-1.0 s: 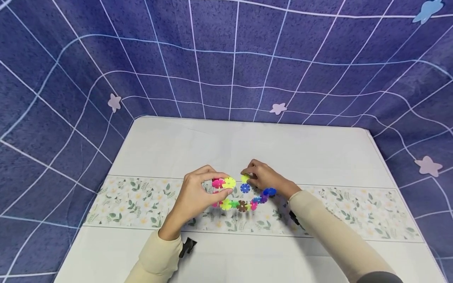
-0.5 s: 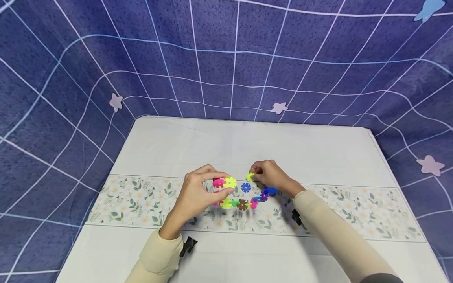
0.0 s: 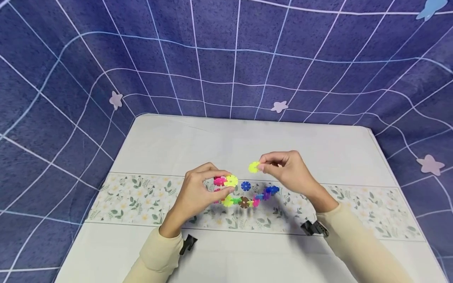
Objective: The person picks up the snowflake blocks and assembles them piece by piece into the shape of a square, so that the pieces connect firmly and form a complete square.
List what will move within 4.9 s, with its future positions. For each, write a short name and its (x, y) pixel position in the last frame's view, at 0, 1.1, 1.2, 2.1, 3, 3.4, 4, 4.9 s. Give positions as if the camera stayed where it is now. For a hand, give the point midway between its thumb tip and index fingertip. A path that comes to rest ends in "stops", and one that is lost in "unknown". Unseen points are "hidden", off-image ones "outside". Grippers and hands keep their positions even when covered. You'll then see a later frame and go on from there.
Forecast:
multicolored snowflake block assembly: (239, 201) (243, 204) (244, 205) (234, 202) (231, 199) (232, 199) (236, 193) (238, 191)
yellow snowflake block: (254, 167) (247, 183) (247, 184) (240, 179) (235, 177) (235, 177) (237, 175) (241, 179)
blue snowflake block: (246, 186) (246, 186) (246, 186) (246, 186) (245, 185) (247, 183) (256, 170) (251, 178)
right hand: (253, 168) (246, 185) (246, 185) (247, 165) (241, 187) (244, 183) (255, 172) (251, 180)

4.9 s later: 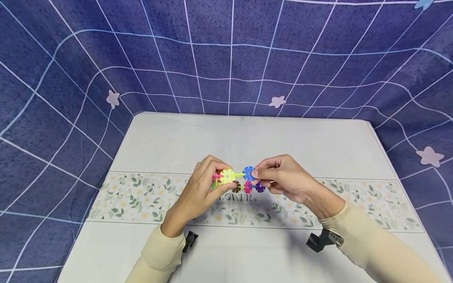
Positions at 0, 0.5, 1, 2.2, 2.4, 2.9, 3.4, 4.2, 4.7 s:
multicolored snowflake block assembly: (236, 187) (236, 186) (237, 187) (237, 192) (237, 193) (239, 198) (240, 201) (244, 202) (251, 200)
yellow snowflake block: (239, 175) (239, 178) (238, 177) (227, 174) (228, 175) (233, 184) (233, 186) (237, 186) (252, 176)
blue snowflake block: (249, 174) (248, 176) (247, 177) (236, 170) (237, 171) (243, 183) (242, 186) (247, 186) (262, 177)
left hand: (228, 177) (228, 179) (234, 180) (230, 173) (231, 175) (236, 185) (236, 190) (240, 189) (224, 176)
right hand: (249, 175) (246, 177) (246, 178) (264, 177) (263, 179) (257, 182) (252, 185) (257, 187) (273, 179)

